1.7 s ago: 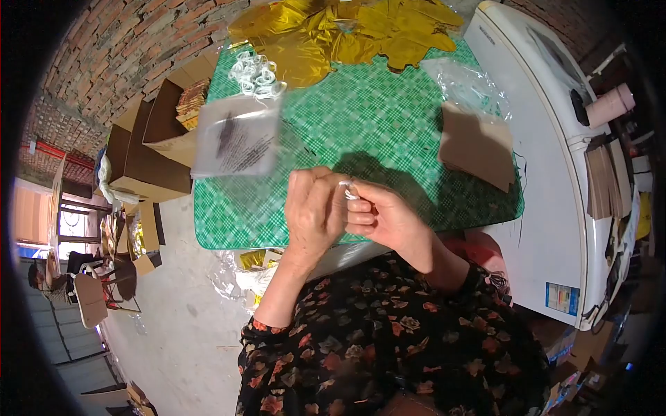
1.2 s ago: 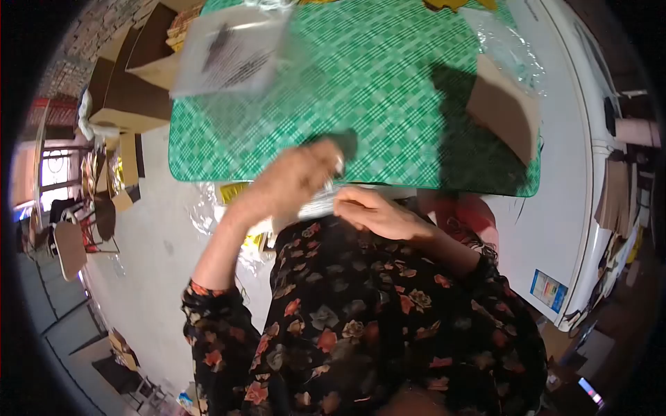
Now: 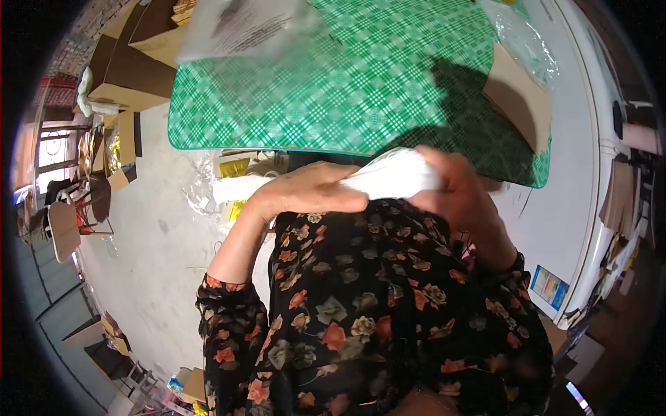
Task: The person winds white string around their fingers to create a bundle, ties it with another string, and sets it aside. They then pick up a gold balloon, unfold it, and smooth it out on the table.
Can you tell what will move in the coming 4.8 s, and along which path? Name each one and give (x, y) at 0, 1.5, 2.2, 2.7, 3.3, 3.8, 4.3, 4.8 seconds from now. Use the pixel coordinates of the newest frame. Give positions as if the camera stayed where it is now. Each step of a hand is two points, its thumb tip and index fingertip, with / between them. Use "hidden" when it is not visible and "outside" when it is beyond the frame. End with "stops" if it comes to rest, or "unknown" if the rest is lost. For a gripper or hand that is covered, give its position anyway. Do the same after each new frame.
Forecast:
large hank of white string: (387, 177) (446, 75) (369, 219) (371, 212) (357, 183) (361, 177) (350, 187) (388, 204)
left hand: (362, 204)/(368, 188) (399, 212)/(397, 168) (366, 278)/(363, 230) (361, 269)/(356, 242) (376, 223)/(329, 176) (362, 192)/(349, 184) (333, 171)/(337, 179) (370, 195)/(377, 187)
right hand: (408, 192)/(403, 175) (333, 130)/outside (364, 195)/(338, 210) (387, 167)/(313, 182) (320, 199)/(319, 175) (352, 198)/(355, 190) (358, 203)/(355, 182) (398, 205)/(395, 183)

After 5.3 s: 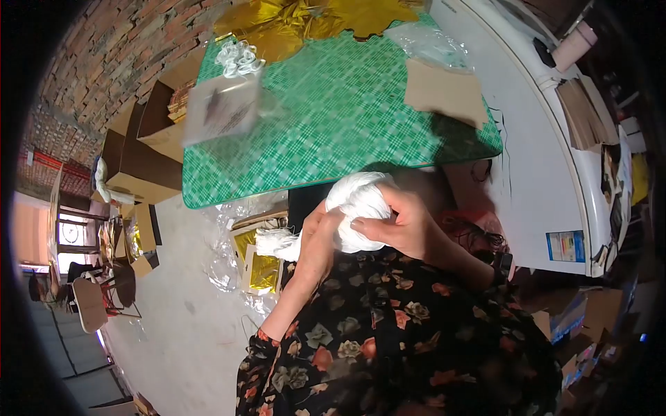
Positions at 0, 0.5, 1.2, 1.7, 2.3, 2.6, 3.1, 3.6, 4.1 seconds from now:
large hank of white string: (356, 210) (407, 203) (498, 88) outside outside (315, 26) outside outside outside
left hand: (339, 207)/(352, 200) (370, 193)/(385, 200) (421, 215)/(411, 204) (380, 160)/(356, 113) unknown
right hand: (360, 227)/(358, 207) (432, 222)/(411, 193) (564, 4)/outside unknown

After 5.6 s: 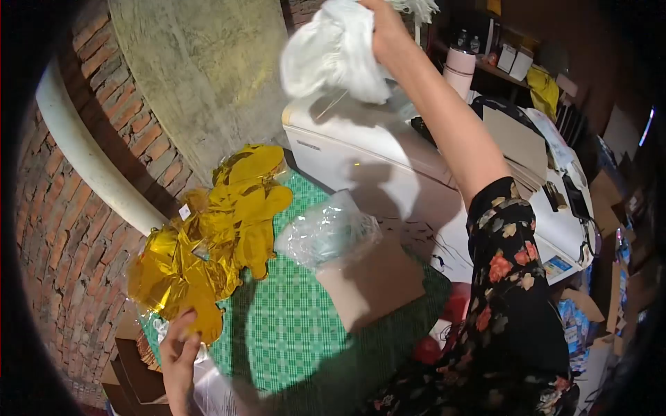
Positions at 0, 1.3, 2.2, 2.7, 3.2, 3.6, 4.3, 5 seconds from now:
large hank of white string: (335, 52) (380, 90) stops
gold letter A foil balloon: hidden hidden hidden (173, 308) (173, 308) (168, 287) (175, 275) (166, 236)
left hand: (196, 334)/(193, 319) outside outside unknown
right hand: outside (404, 219)/(399, 215) (404, 296)/(393, 266) (314, 351)/(300, 345) (236, 304)/(229, 291) (235, 290)/(230, 286) (212, 261)/(220, 258) (151, 160)/(155, 156)

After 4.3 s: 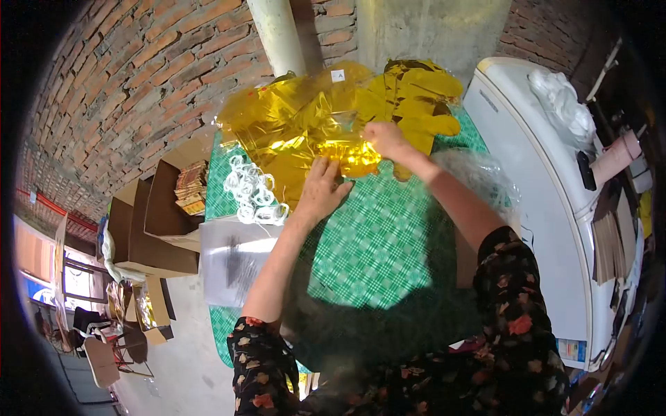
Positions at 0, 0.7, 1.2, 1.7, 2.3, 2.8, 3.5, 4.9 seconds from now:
gold letter A foil balloon: (321, 120) (336, 78) (388, 40) (417, 180) (382, 213) (380, 325) (349, 306) (347, 281)
pile of white string coils: (253, 191) (253, 191) (253, 191) (253, 191) (253, 191) (253, 191) (253, 191) (242, 177)
left hand: (348, 184)/(336, 158) (358, 138)/(334, 115) (367, 117)/(328, 87) (382, 155)/(345, 101) (284, 159)/(284, 143) (297, 338)/(296, 340) (315, 359)/(304, 341) (269, 200)/(258, 179)
right hand: (360, 133)/(367, 136) (374, 3)/(375, 4) outside (342, 89)/(357, 72) (439, 111)/(438, 94) (422, 376)/(414, 379) (390, 361)/(395, 328) (318, 199)/(315, 197)

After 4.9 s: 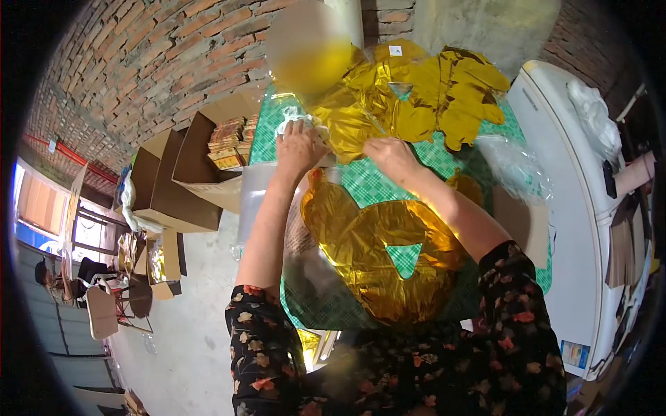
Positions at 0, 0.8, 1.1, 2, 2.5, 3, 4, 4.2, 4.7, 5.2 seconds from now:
long gold foil balloon: (338, 109) (338, 109) (338, 109) (333, 95) (334, 96) (334, 95) (335, 92) (335, 91) (337, 86) (332, 34)
pile of white string coils: (299, 125) (313, 140) (298, 138) (292, 145) stops
left hand: (323, 151)/(314, 129) (329, 159)/(313, 131) (303, 143)/(300, 131) (360, 143)/(354, 121) (350, 131)/(347, 132) (345, 127)/(347, 133) (351, 136)/(351, 130) (348, 135)/(349, 130) (330, 66)/(332, 66) (312, 6)/(314, 6)
right hand: (375, 154)/(373, 152) (370, 148)/(371, 148) (369, 149)/(371, 147) (359, 138)/(371, 138) (361, 131)/(371, 132) (363, 156)/(364, 141) (366, 126)/(373, 126) (364, 140)/(368, 136) (362, 154)/(358, 148) (321, 112)/(320, 89)

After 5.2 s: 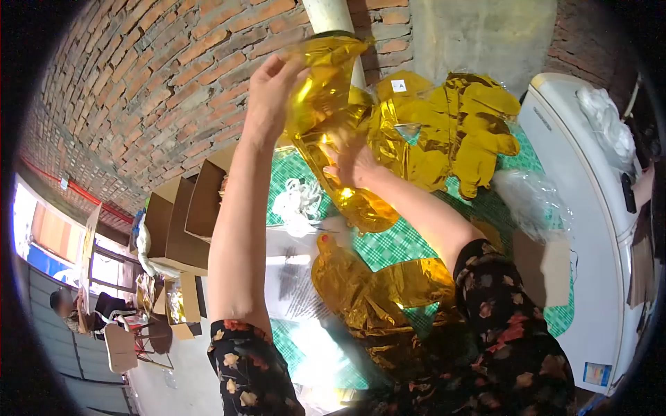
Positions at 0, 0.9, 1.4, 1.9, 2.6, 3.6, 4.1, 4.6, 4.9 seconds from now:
long gold foil balloon: (325, 88) (340, 99) (416, 347) (421, 331) (420, 330) (426, 324) stops
left hand: (297, 57)/(299, 55) (118, 92)/(166, 26) outside/(365, 406) (397, 405)/(395, 396) (399, 398)/(404, 394) (388, 394)/(397, 387) (385, 386)/(401, 387) (381, 389)/(393, 390) (386, 384)/(399, 385)
right hand: (326, 167)/(322, 142) (358, 172)/(347, 167) (441, 239)/(423, 220) (435, 249)/(428, 233) (422, 226)/(416, 212) (422, 208)/(416, 197) stops

